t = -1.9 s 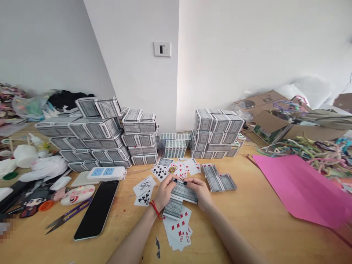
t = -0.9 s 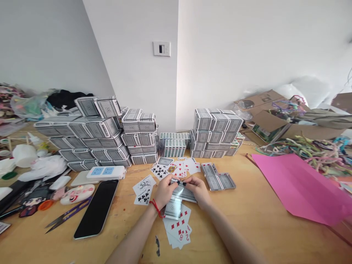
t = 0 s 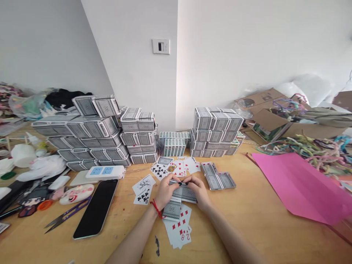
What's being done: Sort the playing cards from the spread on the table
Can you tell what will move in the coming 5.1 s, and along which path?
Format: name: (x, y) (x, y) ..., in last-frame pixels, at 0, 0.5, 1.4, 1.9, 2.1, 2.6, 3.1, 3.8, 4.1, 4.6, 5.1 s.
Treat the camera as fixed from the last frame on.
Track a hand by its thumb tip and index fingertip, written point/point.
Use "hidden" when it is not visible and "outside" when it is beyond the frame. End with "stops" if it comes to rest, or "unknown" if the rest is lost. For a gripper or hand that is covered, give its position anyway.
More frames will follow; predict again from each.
L-shaped folded playing card assembly: (178, 198) (178, 202) (177, 202) (177, 203) (178, 205) (177, 206) (177, 207) (176, 208) (175, 209) (176, 214) (178, 189)
left hand: (178, 185)/(179, 184) (176, 189)/(177, 186) (176, 184)/(176, 191) (175, 184)/(178, 190) (178, 184)/(177, 192) (179, 185)/(175, 191) (180, 185)/(176, 191) (179, 186)/(176, 192) (180, 187)/(177, 194) (181, 192)/(176, 199) (173, 175)/(171, 181)
right hand: (187, 184)/(186, 184) (185, 185)/(186, 191) (184, 188)/(183, 190) (184, 191)/(183, 196) (183, 193)/(183, 198) (180, 193)/(181, 198) (179, 192)/(184, 199) (179, 193)/(186, 200) (179, 193)/(185, 200) (180, 198)/(186, 203) (194, 176)/(185, 179)

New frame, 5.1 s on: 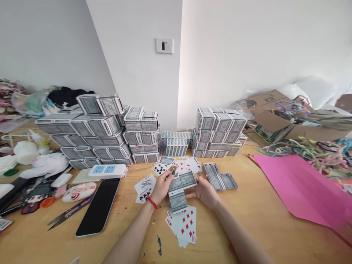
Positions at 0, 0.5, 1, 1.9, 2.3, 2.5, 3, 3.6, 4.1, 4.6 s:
L-shaped folded playing card assembly: (180, 188) (180, 194) (179, 193) (171, 173) (167, 169) (166, 168) (166, 168) (165, 167) (165, 168) (169, 168)
eight of diamonds card: (188, 224) (188, 224) (188, 224) (184, 220) (184, 218) (188, 186) (188, 179) stops
left hand: (175, 175)/(173, 181) (178, 180)/(181, 184) (177, 179)/(179, 182) (165, 168)/(164, 163) (164, 170)/(158, 161) (163, 170)/(160, 162) (163, 169)/(161, 164) (162, 169)/(160, 163) (163, 169)/(160, 164) (166, 170)/(162, 166)
right hand: (196, 176)/(187, 179) (190, 179)/(188, 185) (189, 179)/(187, 186) (190, 237)/(184, 203) (194, 207)/(191, 204) (195, 184)/(197, 190) (192, 178)/(196, 184) (191, 179)/(192, 183) stops

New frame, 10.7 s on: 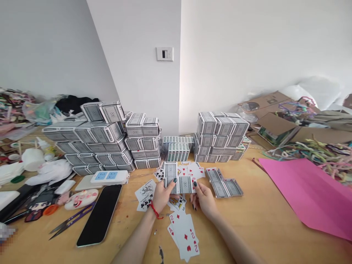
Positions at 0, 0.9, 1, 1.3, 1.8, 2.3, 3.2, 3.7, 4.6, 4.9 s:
eight of diamonds card: (194, 186) (194, 186) (194, 187) (194, 188) (195, 193) (197, 189) (195, 184) (194, 187) (196, 182) (196, 182)
left hand: (177, 182)/(176, 178) (177, 182)/(178, 183) (177, 183)/(178, 182) (178, 183)/(178, 185) (178, 184)/(180, 189) (179, 183)/(180, 183) (177, 180)/(177, 180) (177, 182)/(176, 184) (178, 183)/(177, 182) (179, 182)/(177, 180)
right hand: (194, 183)/(192, 191) (193, 185)/(193, 193) (193, 185)/(193, 193) (193, 186)/(192, 195) (194, 184)/(191, 192) (197, 181)/(191, 187) (199, 181)/(194, 182) (197, 183)/(195, 189) (193, 186)/(195, 186) (192, 185)/(194, 187)

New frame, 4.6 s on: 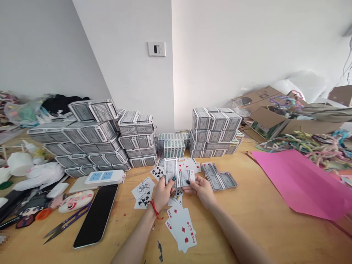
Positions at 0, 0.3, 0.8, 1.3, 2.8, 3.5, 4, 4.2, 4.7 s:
L-shaped folded playing card assembly: (177, 175) (178, 176) (186, 180) (179, 201) (179, 209) stops
eight of diamonds card: (192, 177) (192, 177) (195, 169) (183, 177) (182, 182) hidden hidden hidden hidden
left hand: (174, 179)/(173, 179) (175, 178)/(174, 176) (189, 204)/(188, 186) (178, 182)/(181, 177) (181, 186)/(180, 183) (181, 186)/(181, 186) (179, 186)/(178, 187) (180, 186)/(179, 186) (180, 185)/(182, 182)
right hand: (189, 181)/(191, 181) (188, 180)/(190, 182) (196, 176)/(197, 176) (188, 181)/(188, 182) (185, 185)/(186, 184) (186, 185)/(187, 185) (187, 185)/(184, 184) stops

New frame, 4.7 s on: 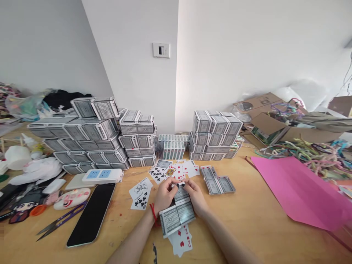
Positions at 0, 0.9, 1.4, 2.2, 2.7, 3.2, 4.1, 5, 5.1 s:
L-shaped folded playing card assembly: (178, 211) (179, 212) (179, 213) (179, 214) (181, 211) (182, 211) (176, 210) (178, 186) (180, 187)
left hand: (178, 187)/(180, 185) (178, 189)/(184, 186) (177, 188)/(185, 182) (178, 190)/(186, 185) (176, 188)/(181, 185) (177, 188)/(180, 186) (174, 185)/(175, 187) (167, 175)/(169, 176) (168, 177)/(170, 178)

